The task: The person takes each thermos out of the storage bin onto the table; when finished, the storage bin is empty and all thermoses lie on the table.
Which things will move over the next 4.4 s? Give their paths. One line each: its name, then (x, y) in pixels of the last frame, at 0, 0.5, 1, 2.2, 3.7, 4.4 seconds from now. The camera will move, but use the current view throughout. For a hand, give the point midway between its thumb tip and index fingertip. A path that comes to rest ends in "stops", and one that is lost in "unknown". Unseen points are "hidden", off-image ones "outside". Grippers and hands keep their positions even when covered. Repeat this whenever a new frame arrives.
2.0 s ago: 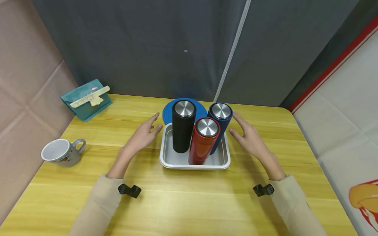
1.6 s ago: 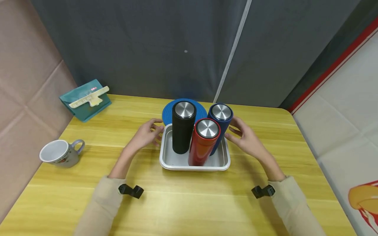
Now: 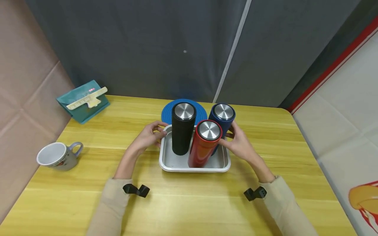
blue thermos: (221, 125) (222, 122) (225, 113) (246, 101) (240, 112) (240, 113)
right hand: (219, 129) (222, 124) (225, 115) (249, 99) (242, 110) (243, 111)

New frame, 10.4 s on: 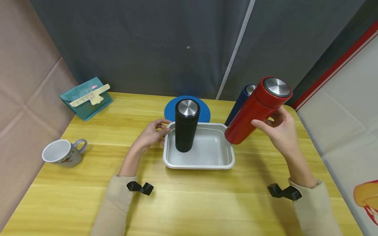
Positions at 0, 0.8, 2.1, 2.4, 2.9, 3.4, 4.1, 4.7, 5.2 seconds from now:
red thermos: (257, 111) (263, 115) (266, 114) (264, 114) stops
right hand: (257, 111) (264, 114) (269, 112) (267, 112) (266, 112) (266, 112) (269, 115) (272, 124) (246, 128)

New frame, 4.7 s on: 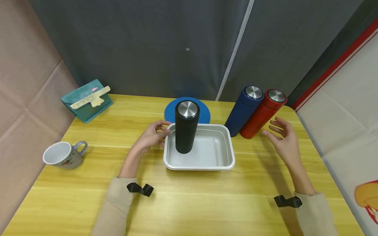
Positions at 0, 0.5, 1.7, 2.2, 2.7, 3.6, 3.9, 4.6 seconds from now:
black thermos: (186, 127) (186, 127) (186, 127) (186, 127) (189, 128) (202, 129) (210, 127) (226, 122)
right hand: (272, 125) (246, 129) (189, 128) (184, 126) (187, 127) (200, 130) (210, 128) (226, 123)

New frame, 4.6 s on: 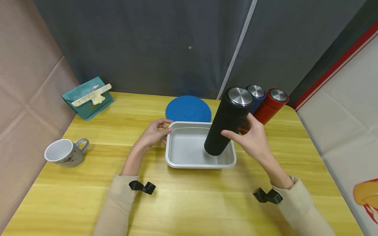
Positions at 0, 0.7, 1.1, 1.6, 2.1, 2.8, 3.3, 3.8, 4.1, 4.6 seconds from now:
black thermos: (228, 121) (250, 114) (258, 115) (266, 116) (269, 120) (282, 123) (289, 120) (286, 117) stops
right hand: (228, 121) (252, 115) (258, 115) (266, 117) (269, 121) (284, 123) (290, 120) (287, 116) stops

